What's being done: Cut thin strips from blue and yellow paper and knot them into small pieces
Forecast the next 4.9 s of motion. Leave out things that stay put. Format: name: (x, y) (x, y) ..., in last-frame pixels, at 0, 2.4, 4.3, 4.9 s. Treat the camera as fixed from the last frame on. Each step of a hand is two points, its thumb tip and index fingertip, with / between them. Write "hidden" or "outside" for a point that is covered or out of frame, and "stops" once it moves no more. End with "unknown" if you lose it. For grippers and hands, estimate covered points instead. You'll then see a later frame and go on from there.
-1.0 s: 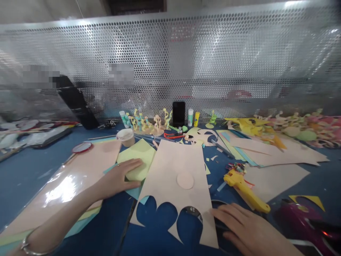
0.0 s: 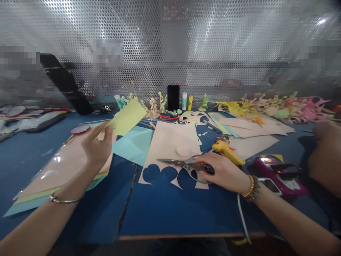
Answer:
yellow paper sheet: (127, 117) (148, 131) (178, 149) (178, 149)
blue paper sheet: (134, 145) (134, 145) (134, 145) (139, 130)
metal scissors: (185, 165) (184, 132) (197, 138) (197, 138)
left hand: (112, 128)/(110, 123) (139, 128)/(143, 118) (128, 135)/(122, 136) (130, 137)/(125, 133)
right hand: (203, 169)/(194, 163) (192, 138)/(188, 135) (205, 160)/(193, 163) (206, 166)/(193, 165)

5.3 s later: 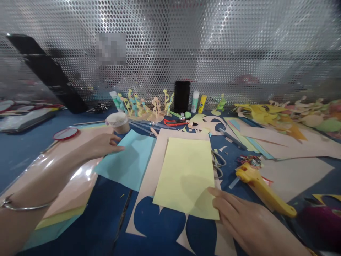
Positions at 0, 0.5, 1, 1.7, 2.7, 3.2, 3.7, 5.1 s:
yellow paper sheet: (187, 175) (186, 176) (152, 160) (140, 165) stops
blue paper sheet: (120, 153) (101, 139) hidden (184, 171) (188, 182) stops
right hand: (235, 214)/(211, 207) (234, 211)/(210, 207) (181, 184)/(176, 186) (232, 218)/(217, 212) (223, 213)/(221, 213) (225, 213)/(212, 209) (211, 252)/(194, 232) (215, 241)/(198, 222)

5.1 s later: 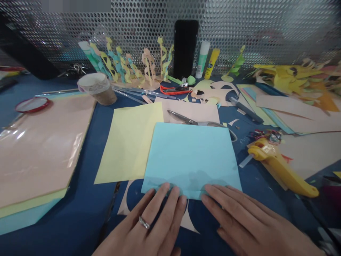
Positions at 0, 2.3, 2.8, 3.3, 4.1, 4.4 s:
right hand: (222, 227)/(200, 203) (267, 226)/(230, 207) unknown

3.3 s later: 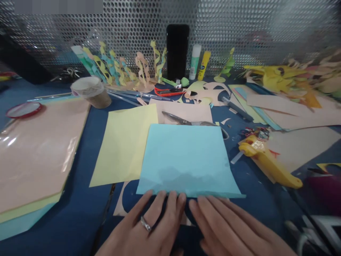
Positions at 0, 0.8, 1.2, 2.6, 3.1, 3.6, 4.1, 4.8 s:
blue paper sheet: (185, 159) (185, 159) (190, 161) (110, 90) (136, 122) (151, 116) (139, 106) (150, 117)
metal scissors: (192, 123) (192, 123) (192, 123) hidden (233, 73) (251, 59) hidden (284, 77)

